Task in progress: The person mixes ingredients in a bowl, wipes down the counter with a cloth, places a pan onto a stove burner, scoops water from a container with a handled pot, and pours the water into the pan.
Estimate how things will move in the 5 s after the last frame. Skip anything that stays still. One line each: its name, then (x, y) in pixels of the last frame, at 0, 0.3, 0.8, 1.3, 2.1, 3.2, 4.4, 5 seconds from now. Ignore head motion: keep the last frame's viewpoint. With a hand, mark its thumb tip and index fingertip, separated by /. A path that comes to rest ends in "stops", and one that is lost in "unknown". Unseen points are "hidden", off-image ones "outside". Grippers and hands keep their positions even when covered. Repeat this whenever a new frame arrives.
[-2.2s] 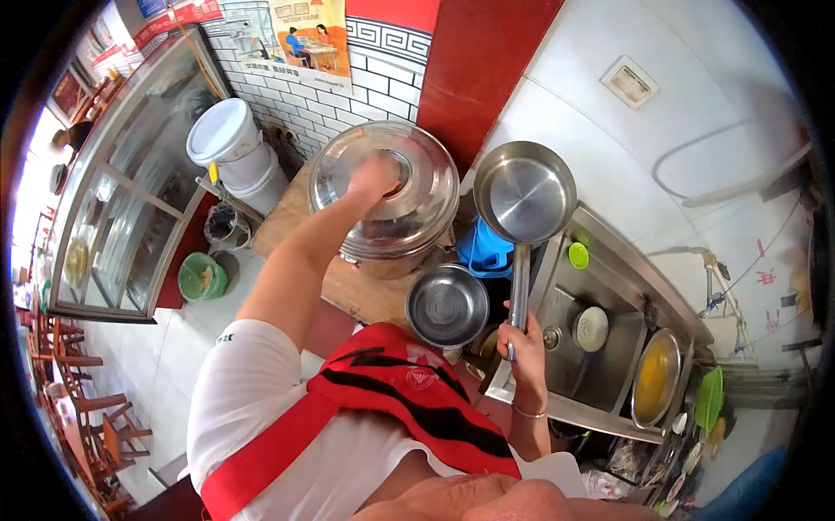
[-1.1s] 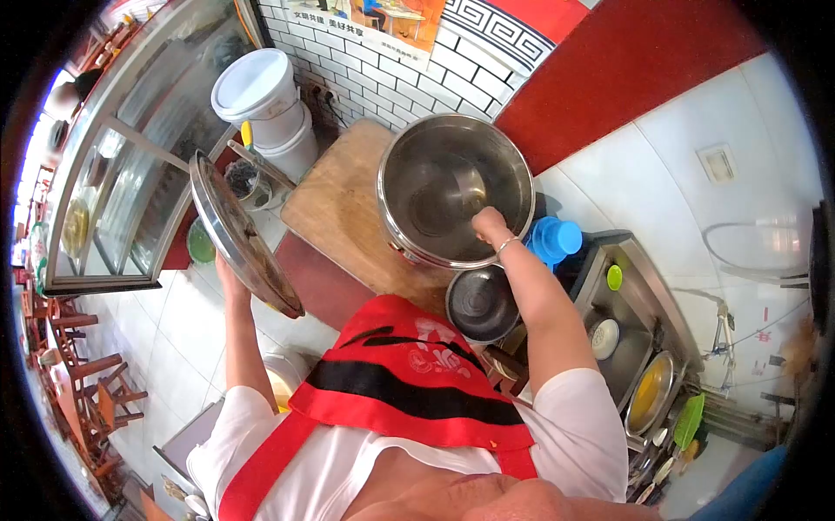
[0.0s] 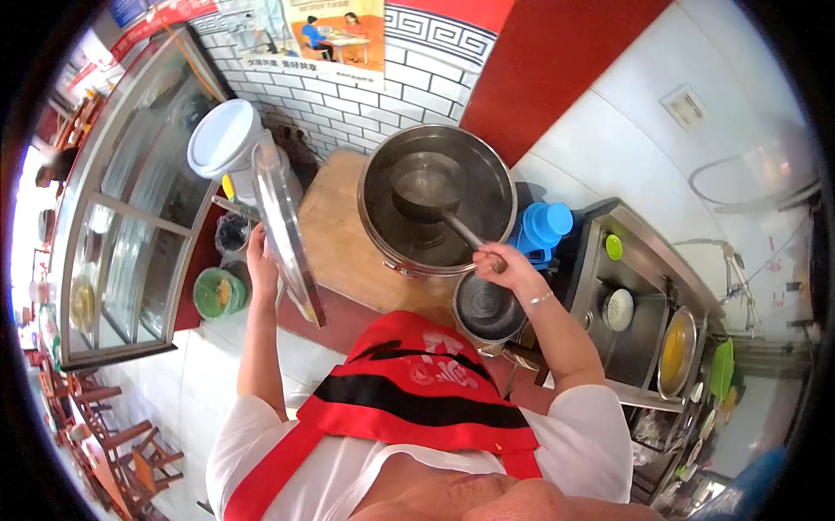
large round steel lid: (287, 232) (405, 196) (484, 216) (504, 231) (599, 336) hidden hidden hidden
long-handled steel saucepan: (428, 188) (534, 188) (686, 325) (695, 399) (680, 476) outside outside outside
left hand: (271, 235)/(269, 223) (378, 183)/(361, 165) (466, 195)/(454, 172) (479, 202)/(463, 182) (643, 352)/(658, 341) (653, 469)/(654, 471) outside outside
right hand: (481, 247)/(487, 251) (566, 314)/(554, 293) (650, 418)/(653, 403) (653, 454)/(656, 446) (642, 505)/(645, 500) outside outside outside

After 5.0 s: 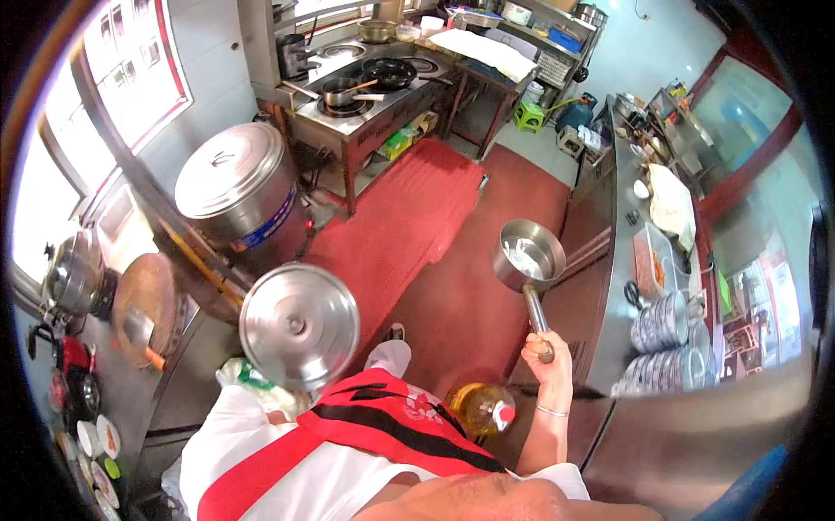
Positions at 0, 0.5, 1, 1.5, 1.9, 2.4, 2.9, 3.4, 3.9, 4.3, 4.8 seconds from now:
long-handled steel saucepan: (528, 257) (524, 122) (484, 64) (432, 44) (410, 49) (402, 48) (399, 45) (393, 46) (394, 50) (413, 37) (425, 51)
left hand: (294, 417)/(290, 419) (401, 219)/(394, 221) (464, 132)/(460, 136) (443, 81)/(442, 88) (435, 74)/(438, 78) (427, 79)/(426, 87) (423, 73)/(424, 78) (420, 75)/(421, 80) (419, 78)/(420, 85) (420, 77)/(423, 82) (427, 113)/(433, 119)
right hand: (544, 332)/(536, 325) (549, 163)/(549, 166) (516, 82)/(511, 82) (464, 49)/(460, 49) (442, 45)/(440, 46) (436, 41)/(434, 41) (434, 42)/(429, 43) (431, 44)/(424, 40) (439, 46)/(430, 40) (443, 45)/(442, 45) (449, 58)/(451, 60)

